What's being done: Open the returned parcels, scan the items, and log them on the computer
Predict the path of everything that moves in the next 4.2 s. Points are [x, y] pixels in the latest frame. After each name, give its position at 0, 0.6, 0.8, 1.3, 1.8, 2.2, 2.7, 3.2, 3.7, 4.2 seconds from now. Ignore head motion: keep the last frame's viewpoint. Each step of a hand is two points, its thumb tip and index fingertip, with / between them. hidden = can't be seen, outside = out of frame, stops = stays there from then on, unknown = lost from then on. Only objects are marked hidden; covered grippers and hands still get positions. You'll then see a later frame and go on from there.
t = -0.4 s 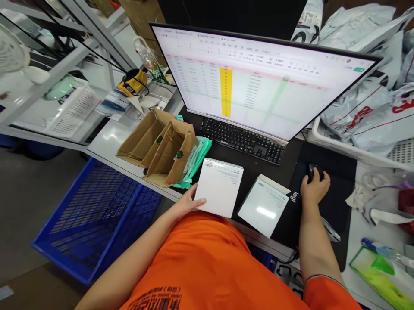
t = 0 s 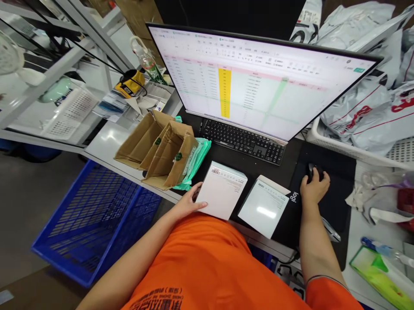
black computer mouse: [314, 174] [306, 169] [314, 173] [314, 173] [314, 173] [314, 173] [314, 173] [310, 169] [312, 172] [315, 174]
right hand: [306, 177]/[315, 169] [299, 166]/[301, 160] [275, 160]/[271, 154] [261, 153]/[258, 145] [263, 157]/[261, 152] [266, 162]/[262, 156] [256, 147]/[255, 138] [305, 168]/[317, 161] [306, 170]/[316, 166] [300, 188]/[297, 185]

